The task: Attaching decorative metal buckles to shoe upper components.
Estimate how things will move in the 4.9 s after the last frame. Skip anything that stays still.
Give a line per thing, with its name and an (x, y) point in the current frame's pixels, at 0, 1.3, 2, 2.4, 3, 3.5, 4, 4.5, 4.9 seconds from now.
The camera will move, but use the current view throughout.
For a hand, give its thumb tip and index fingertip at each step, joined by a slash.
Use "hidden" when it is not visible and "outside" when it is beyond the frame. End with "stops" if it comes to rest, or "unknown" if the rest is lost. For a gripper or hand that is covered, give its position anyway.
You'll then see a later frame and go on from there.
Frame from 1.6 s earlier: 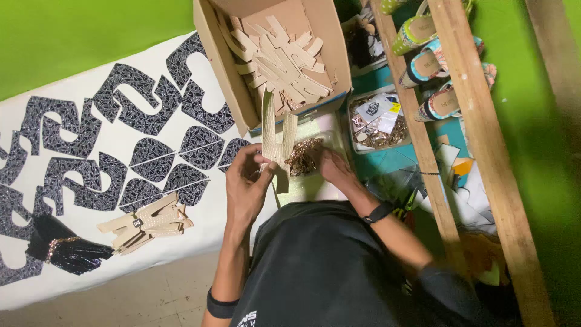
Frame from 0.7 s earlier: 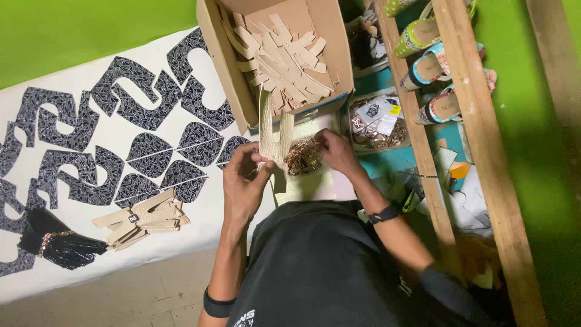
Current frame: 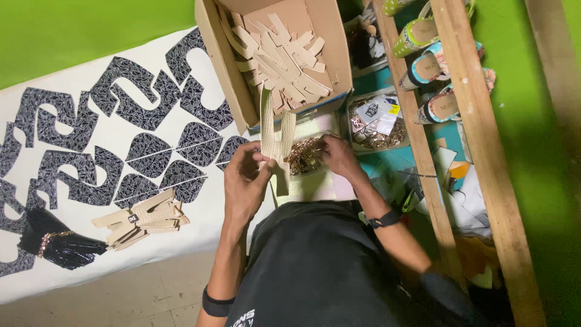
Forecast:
beige H-shaped shoe upper: (276, 150) (294, 168) (301, 178) (302, 179) (299, 181) (299, 183) (304, 182) (298, 186) (301, 189)
gold metal buckle: (317, 149) (305, 181) (310, 189) (304, 191) stops
left hand: (273, 161)/(265, 147) (295, 188)/(282, 160) (297, 199)/(290, 175) (297, 200)/(292, 178) (295, 198)/(289, 178) (295, 200)/(287, 180) (300, 200)/(293, 185) stops
right hand: (318, 153)/(317, 147) (318, 189)/(311, 171) (318, 196)/(320, 178) (314, 197)/(313, 177) (309, 200)/(308, 185) (308, 198)/(309, 182) (308, 203)/(326, 170) (309, 203)/(314, 184) (310, 205)/(316, 176)

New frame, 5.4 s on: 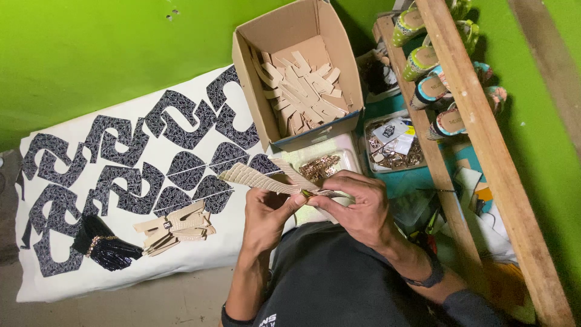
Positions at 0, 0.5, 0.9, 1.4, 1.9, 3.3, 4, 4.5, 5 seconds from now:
beige H-shaped shoe upper: (300, 187) (300, 186) (301, 186) (303, 195) (297, 182) (300, 174) (267, 159) (273, 157) (291, 166)
gold metal buckle: hidden hidden hidden hidden hidden hidden hidden (329, 167) (322, 176)
left hand: (304, 198)/(303, 185) (300, 193)/(297, 178) (302, 194)/(301, 179) (293, 206)/(299, 192) (297, 195)/(295, 180) (292, 187)/(291, 180) (264, 171)/(264, 161) (274, 167)/(273, 157) (292, 175)/(287, 163)
right hand: (312, 201)/(320, 187) (311, 199)/(311, 183) (311, 195)/(309, 186) (319, 195)/(310, 191) (305, 201)/(302, 183) (303, 186)/(300, 176) (327, 184)/(331, 175) (329, 168)/(325, 164) (332, 174)/(321, 163)

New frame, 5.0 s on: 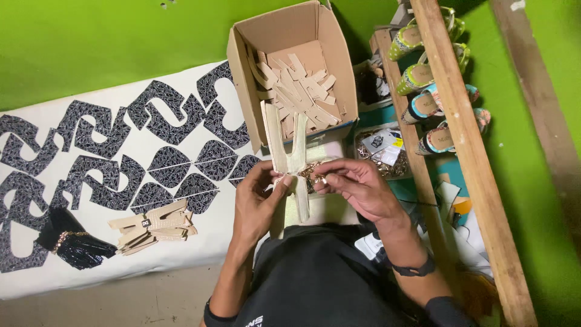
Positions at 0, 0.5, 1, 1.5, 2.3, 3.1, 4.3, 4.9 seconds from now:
beige H-shaped shoe upper: (290, 170) (299, 186) (300, 190) (302, 191) (304, 196) (303, 187) (300, 193) (301, 194)
gold metal buckle: (320, 182) (317, 190) (309, 195) (312, 195) (320, 193) (333, 191) (315, 199) (313, 203)
left hand: (290, 179)/(285, 167) (301, 199)/(297, 183) (305, 206)/(300, 187) (307, 206)/(304, 188) (287, 200)/(288, 194) (301, 197)/(298, 183) (303, 208)/(296, 186) (304, 210)/(298, 186)
right hand: (330, 180)/(319, 168) (325, 203)/(323, 178) (317, 206)/(318, 182) (318, 206)/(320, 183) (325, 201)/(319, 188) (329, 201)/(337, 180) (319, 210)/(323, 187) (320, 208)/(320, 191)

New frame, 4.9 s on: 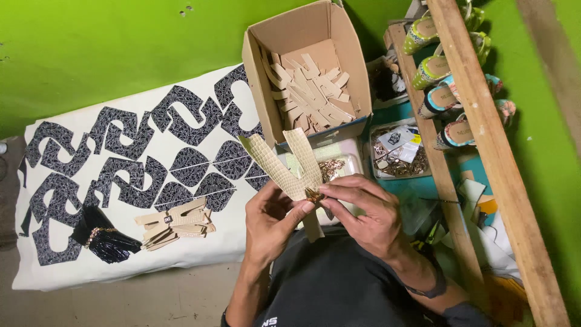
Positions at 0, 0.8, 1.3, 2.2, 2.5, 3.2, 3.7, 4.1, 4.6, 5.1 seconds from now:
beige H-shaped shoe upper: (306, 189) (306, 190) (306, 190) (306, 190) (306, 191) (308, 216) (310, 223) (313, 224) (315, 226) (318, 227)
left hand: (310, 206)/(303, 181) (313, 208)/(309, 189) (313, 210)/(308, 188) (313, 209)/(307, 186) (315, 208)/(309, 184) (314, 227)/(311, 215) (296, 233)/(309, 218) (308, 236)/(314, 220) (314, 239)/(318, 222) (314, 236)/(319, 218)
right hand: (325, 203)/(324, 185) (323, 203)/(323, 183) (323, 204)/(318, 182) (326, 203)/(320, 183) (325, 204)/(319, 183) (327, 213)/(327, 201) (324, 224)/(328, 213) (327, 224)/(332, 215) stops

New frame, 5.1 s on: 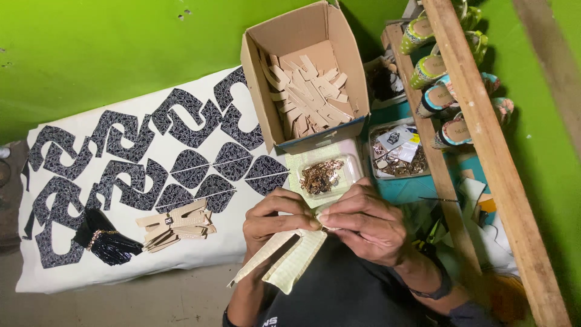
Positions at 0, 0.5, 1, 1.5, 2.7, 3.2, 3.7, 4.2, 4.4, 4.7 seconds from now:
beige H-shaped shoe upper: (315, 229) (313, 199) (290, 192) (234, 213) (177, 218) (174, 200) (174, 200) (174, 200) (174, 200) (167, 193)
gold metal buckle: hidden (313, 203) hidden hidden (151, 221) hidden hidden hidden hidden hidden
gold metal buckle: hidden (320, 204) hidden hidden (154, 219) hidden hidden hidden hidden hidden
left hand: (309, 238)/(314, 220) (309, 210)/(300, 198) (257, 211)/(248, 200) (180, 237)/(177, 236) (120, 256)/(107, 242) (143, 255)/(146, 251) (206, 262)/(204, 264) (195, 238)/(194, 236) (145, 228)/(147, 226) (124, 200)/(125, 192)
right hand: (325, 226)/(325, 219) (320, 209)/(325, 188) (265, 213)/(260, 198) (183, 249)/(176, 229) (135, 242)/(127, 231) (163, 262)/(162, 251) (223, 269)/(226, 258) (195, 245)/(197, 237) (167, 228)/(171, 221) (142, 200)/(134, 190)

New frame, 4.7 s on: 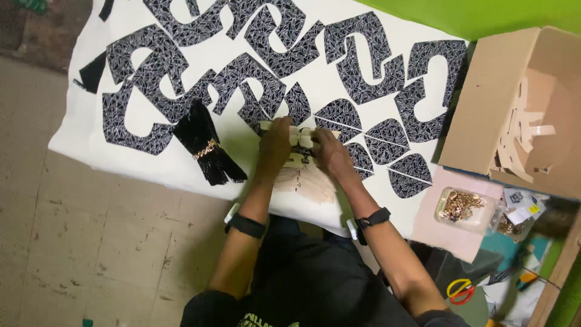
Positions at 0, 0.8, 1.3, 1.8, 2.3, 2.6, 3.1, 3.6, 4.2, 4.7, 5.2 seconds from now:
beige H-shaped shoe upper: (300, 135) (304, 162) (303, 181) (312, 195) stops
gold metal buckle: hidden hidden (303, 182) (314, 194) stops
gold metal buckle: hidden hidden (307, 182) (317, 195) stops
beige H-shaped shoe upper: hidden hidden hidden hidden hidden hidden hidden outside outside (554, 221) (522, 217)
beige H-shaped shoe upper: hidden hidden hidden hidden hidden hidden hidden (470, 153) (488, 136) stops
left hand: (285, 130)/(289, 122) (291, 169)/(295, 154) (300, 195)/(300, 183) (419, 233)/(418, 224) (551, 202)/(550, 196) (558, 191)/(552, 184) (558, 192)/(547, 188) outside outside (534, 242)/(553, 229) (521, 227)/(515, 223)
right hand: (314, 148)/(313, 133) (308, 171)/(310, 159) (320, 199)/(324, 182) (434, 243)/(441, 233) (562, 179)/(557, 179) (505, 169)/(500, 168) (526, 168)/(522, 167) outside (516, 257)/(515, 248) (466, 229)/(460, 217) (489, 240)/(482, 230)

